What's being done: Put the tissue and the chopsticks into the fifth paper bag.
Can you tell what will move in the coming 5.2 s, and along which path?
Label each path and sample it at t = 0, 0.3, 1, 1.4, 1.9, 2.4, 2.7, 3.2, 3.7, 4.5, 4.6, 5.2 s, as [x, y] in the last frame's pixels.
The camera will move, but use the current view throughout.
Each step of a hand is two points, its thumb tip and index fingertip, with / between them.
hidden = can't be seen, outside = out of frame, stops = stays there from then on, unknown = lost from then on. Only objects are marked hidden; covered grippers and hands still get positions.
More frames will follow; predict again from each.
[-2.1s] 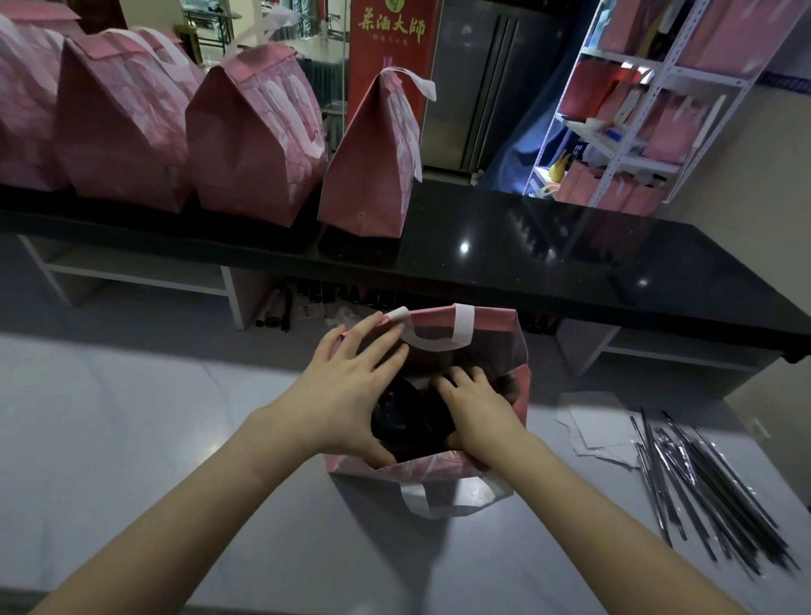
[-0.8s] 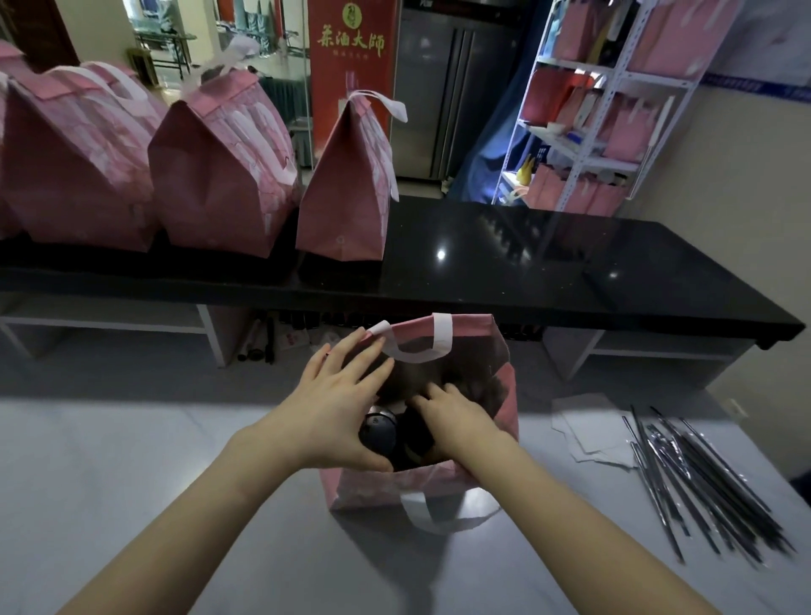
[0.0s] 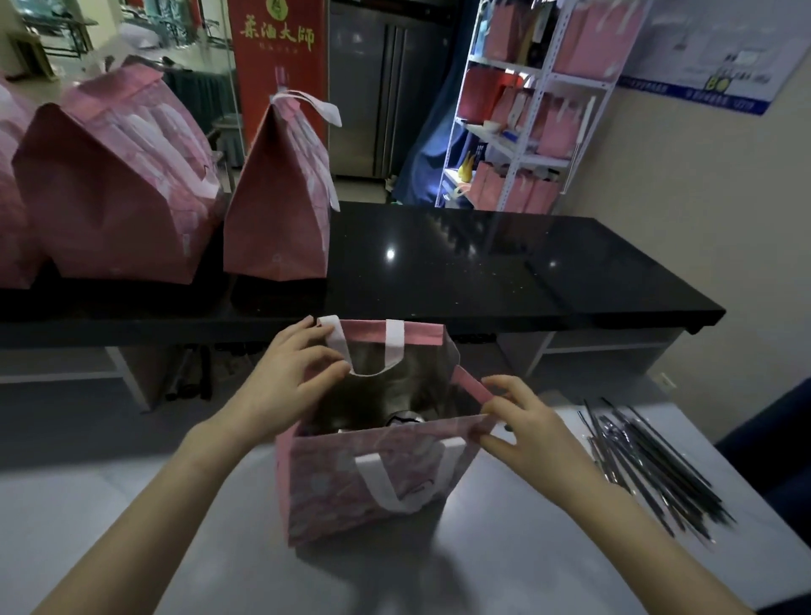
white tissue: [554, 427] [554, 427] [554, 427] [546, 438] [559, 429] [543, 410] [537, 410] [554, 421] [545, 365] [369, 421] [368, 427] [362, 427]
left hand: [347, 363]/[351, 356] [411, 374]/[404, 370] [556, 422]/[545, 411] [546, 408]/[532, 393] [558, 414]/[558, 404] [556, 398]/[555, 391] [540, 402]/[551, 390] [563, 413]/[558, 387] [558, 339]/[577, 318] [353, 402]/[370, 394] [353, 415]/[366, 407] [473, 379]/[476, 366]
right hand: [472, 441]/[480, 424] [468, 436]/[465, 389] [577, 422]/[565, 408] [560, 417]/[543, 390] [576, 410]/[570, 399] [571, 398]/[577, 390] [570, 392]/[574, 386] [580, 392]/[576, 382] [584, 340]/[581, 329] [396, 402]/[384, 390] [393, 414]/[378, 402] [487, 376]/[482, 371]

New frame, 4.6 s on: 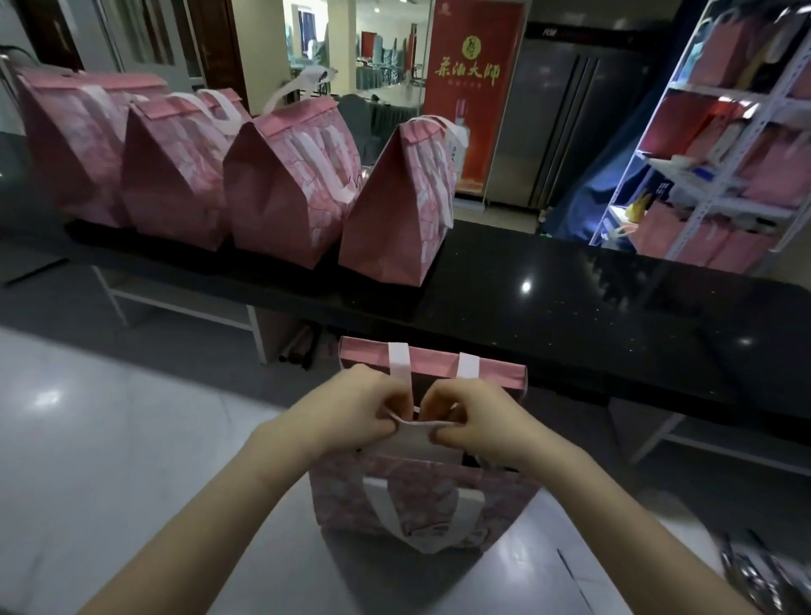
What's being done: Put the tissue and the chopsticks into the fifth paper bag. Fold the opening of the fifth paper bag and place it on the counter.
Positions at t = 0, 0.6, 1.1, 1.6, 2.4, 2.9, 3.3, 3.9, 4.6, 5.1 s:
pink paper bag with white handles: [424, 472] [424, 472] [424, 472] [424, 472] [424, 472] [424, 472] [424, 472] [424, 472] [417, 446] [416, 450]
wrapped black chopsticks: hidden hidden hidden outside outside [697, 491] [452, 397] [406, 424] hidden hidden
left hand: [392, 418]/[406, 415] [516, 423]/[525, 410] [732, 613]/[748, 607] outside outside [687, 492]/[693, 477] [423, 400]/[423, 392] [381, 437]/[377, 393] [379, 421]/[387, 345] [380, 397]/[387, 354]
right hand: [430, 433]/[419, 415] [545, 429]/[541, 422] outside outside outside [702, 502]/[676, 460] [488, 412]/[473, 392] [455, 422]/[430, 412] [471, 386]/[467, 338] [497, 376]/[488, 376]

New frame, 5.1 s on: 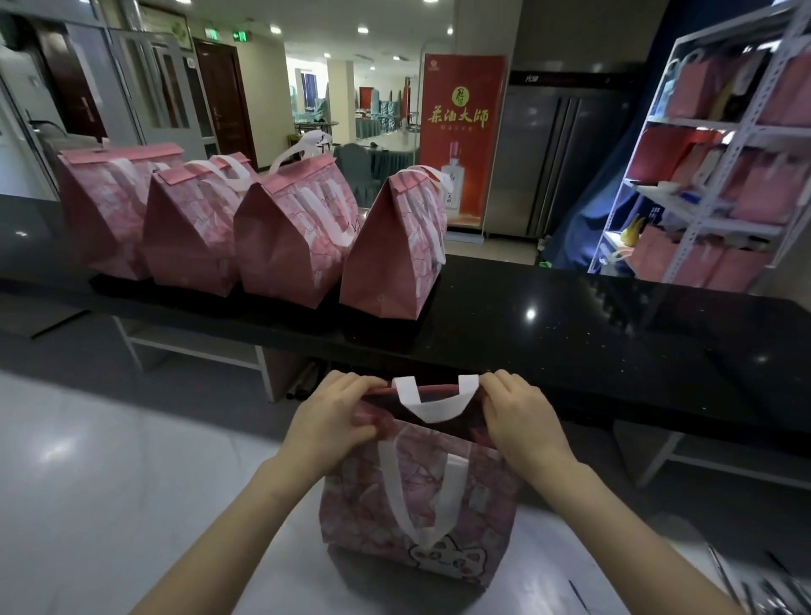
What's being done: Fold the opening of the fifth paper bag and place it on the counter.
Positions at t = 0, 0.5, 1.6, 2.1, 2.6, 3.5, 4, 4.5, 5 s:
pink paper bag with white handles: [422, 482] [417, 495] [420, 496] [423, 502] [421, 507] [414, 504] [416, 495] [423, 510] [422, 507]
left hand: [381, 427]/[386, 384] [362, 433]/[366, 422] [347, 443]/[359, 427] [401, 450]/[398, 431] [415, 445]/[414, 436] [356, 445]/[368, 437] [362, 483]/[368, 466] [352, 551]/[371, 547] [349, 611]/[333, 523]
right hand: [491, 401]/[483, 401] [494, 457]/[476, 430] [498, 441]/[496, 437] [454, 453]/[449, 429] [438, 447]/[431, 435] [495, 456]/[486, 451] [467, 428]/[470, 387] [447, 614]/[474, 527] outside/[426, 564]

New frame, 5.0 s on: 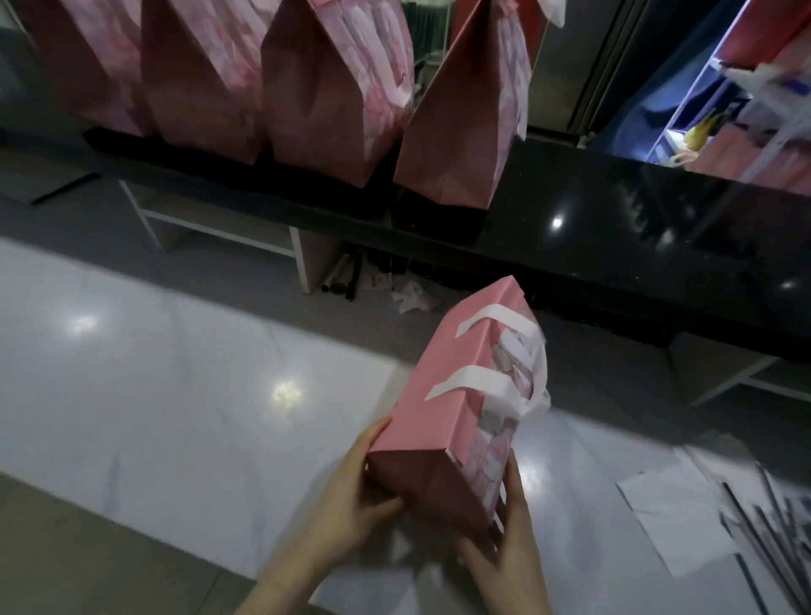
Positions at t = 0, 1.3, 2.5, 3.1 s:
pink paper bag with white handles: [459, 406] outside outside outside
left hand: [412, 501]/[392, 421] outside outside outside
right hand: [451, 538]/[490, 466] outside outside [15, 80]/[5, 11]

